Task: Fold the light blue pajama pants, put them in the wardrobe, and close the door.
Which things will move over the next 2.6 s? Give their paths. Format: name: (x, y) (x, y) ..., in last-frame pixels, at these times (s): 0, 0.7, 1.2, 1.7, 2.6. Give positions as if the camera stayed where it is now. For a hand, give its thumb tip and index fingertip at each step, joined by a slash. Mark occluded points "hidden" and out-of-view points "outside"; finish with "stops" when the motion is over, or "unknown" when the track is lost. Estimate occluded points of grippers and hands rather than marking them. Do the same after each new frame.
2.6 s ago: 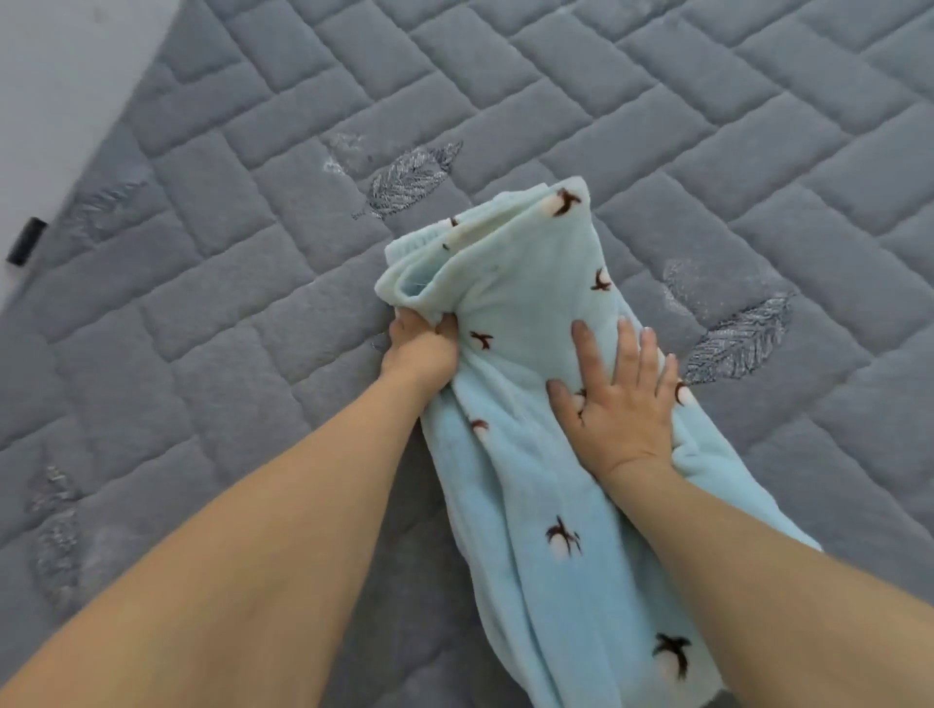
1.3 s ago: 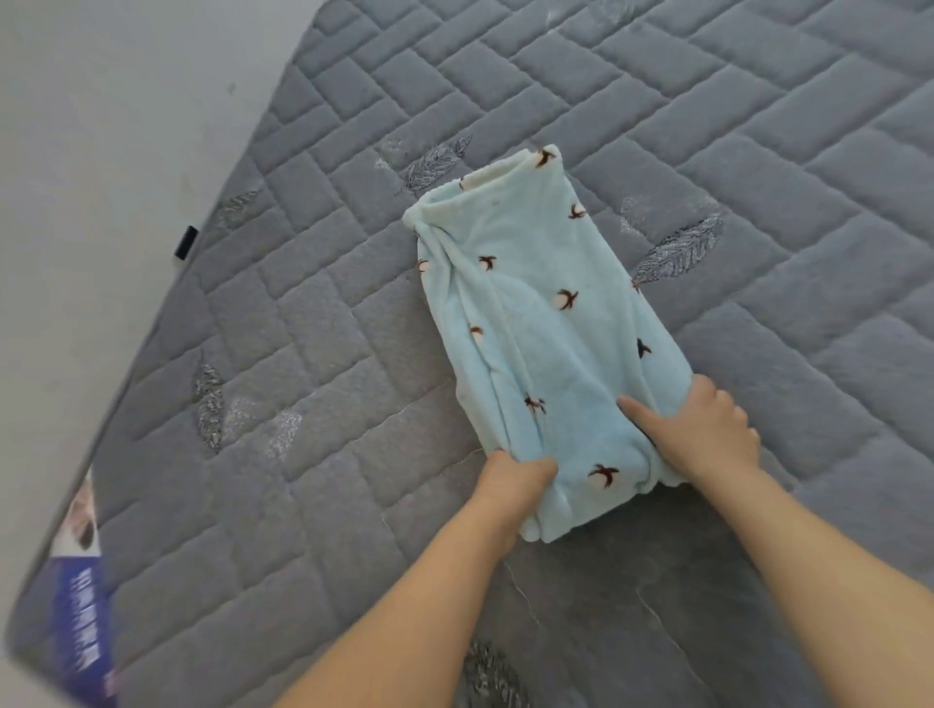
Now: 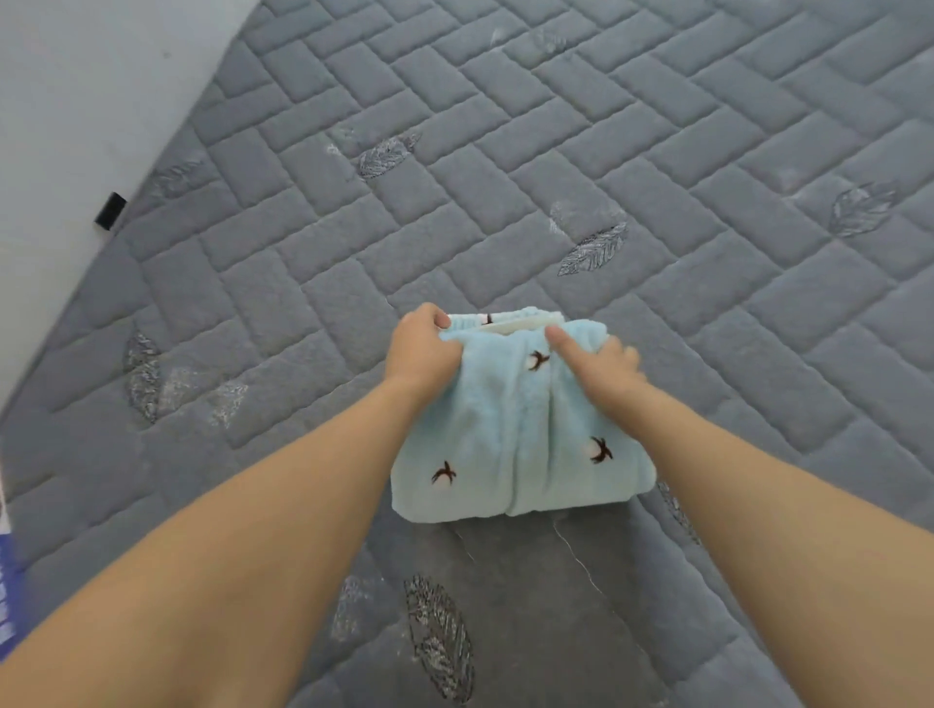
light blue pajama pants: (522, 420) (500, 411) (500, 414) (558, 512) hidden
left hand: (452, 346)/(448, 331) (440, 311)/(435, 336) (474, 317)/(459, 317) (547, 442)/(556, 427) unknown
right hand: (552, 328)/(607, 341) (557, 321)/(581, 346) (534, 328)/(566, 307) (619, 446)/(606, 447) unknown

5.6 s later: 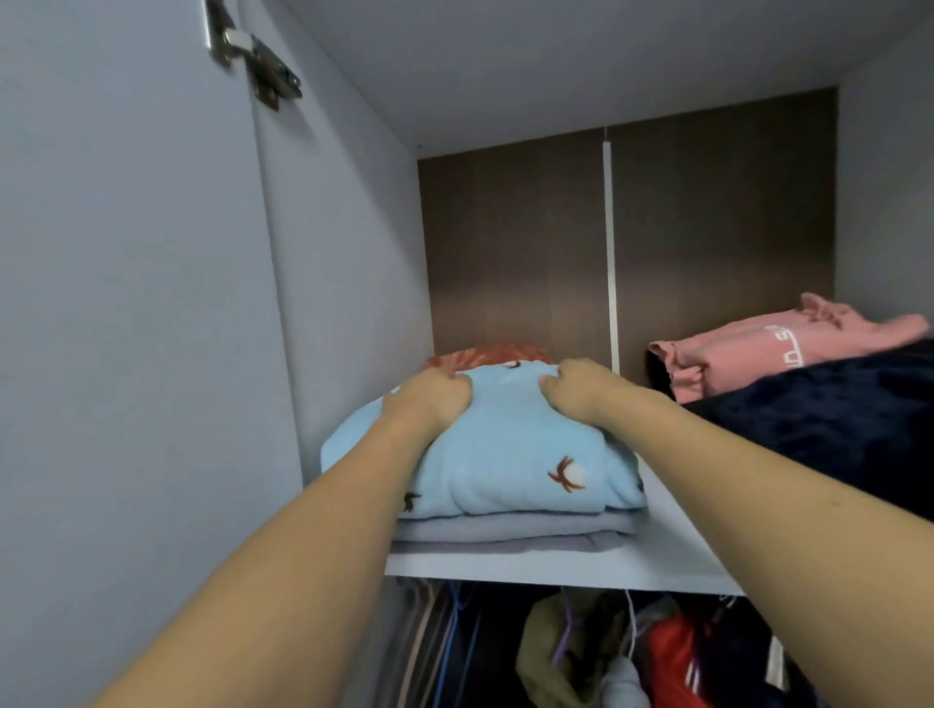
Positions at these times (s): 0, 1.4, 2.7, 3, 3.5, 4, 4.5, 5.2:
white wardrobe door: (131, 350) outside (515, 351) (512, 353) hidden hidden hidden hidden

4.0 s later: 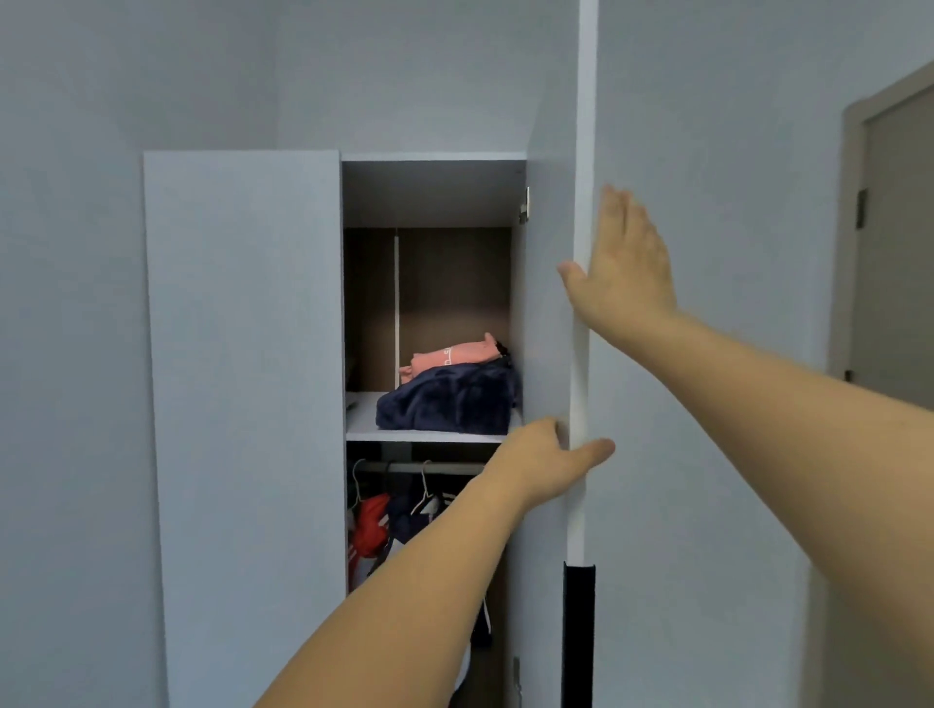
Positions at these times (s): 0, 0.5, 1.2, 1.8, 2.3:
white wardrobe door with black handle: (562, 387) (514, 397) (446, 365) (459, 361) (464, 367)
left hand: (612, 439)/(570, 438) (511, 433)/(489, 434) (332, 411)/(330, 351) (345, 395)/(339, 349) (349, 394)/(343, 349)
right hand: (569, 264)/(604, 202) (499, 272)/(504, 251) (383, 404)/(394, 334) (386, 394)/(394, 338) (388, 393)/(396, 339)

